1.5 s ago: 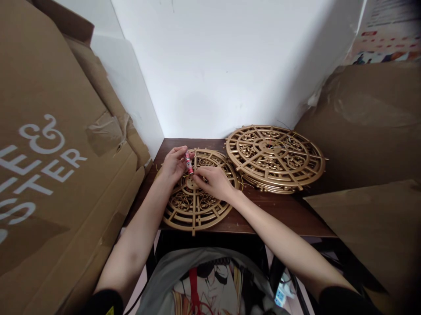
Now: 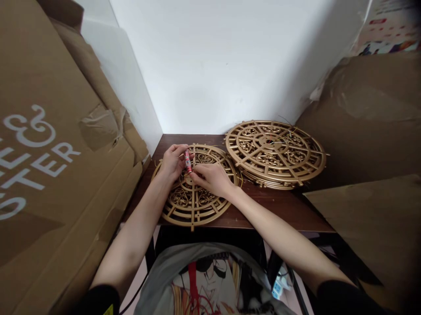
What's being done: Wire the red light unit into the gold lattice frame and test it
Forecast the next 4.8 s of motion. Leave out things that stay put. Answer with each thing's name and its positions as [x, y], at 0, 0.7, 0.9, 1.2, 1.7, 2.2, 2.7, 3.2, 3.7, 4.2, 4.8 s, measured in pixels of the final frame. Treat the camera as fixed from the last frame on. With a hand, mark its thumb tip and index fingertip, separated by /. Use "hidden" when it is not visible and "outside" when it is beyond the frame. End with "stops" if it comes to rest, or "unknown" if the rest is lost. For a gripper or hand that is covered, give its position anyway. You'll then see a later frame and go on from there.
small red cylindrical battery unit: [188, 163] [188, 165] [188, 165] [188, 166] [191, 170] [191, 171] [190, 171] [187, 175] [185, 171] [181, 173] [176, 176]
thin yellow wire: hidden hidden hidden hidden hidden hidden [195, 159] [198, 160] [195, 156] [202, 156] [191, 148]
left hand: [190, 147]/[183, 149] [191, 150]/[184, 152] [191, 150]/[184, 152] [191, 150]/[184, 150] [195, 152]/[189, 153] [197, 152]/[192, 153] [197, 152]/[192, 154] [198, 155]/[192, 156] [194, 152]/[190, 153] [202, 158]/[203, 168] [192, 151]/[192, 158]
right hand: [191, 175]/[199, 181] [189, 178]/[197, 184] [190, 177]/[199, 184] [189, 179]/[197, 185] [192, 175]/[201, 184] [197, 161]/[198, 177] [194, 165]/[198, 179] [201, 156]/[198, 165] [200, 151]/[197, 158] [210, 146]/[207, 147] [204, 158]/[201, 156]

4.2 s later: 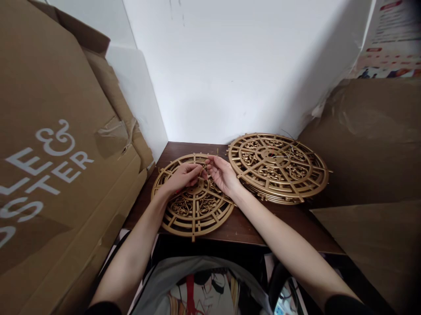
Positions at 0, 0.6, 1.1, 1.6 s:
thin yellow wire: [205, 166] [195, 158] [188, 152] [188, 153]
left hand: [205, 168]/[206, 178] [195, 161]/[196, 167] stops
right hand: [213, 157]/[210, 158] [207, 168]/[204, 166] [194, 187]/[181, 183] [193, 187]/[185, 189]

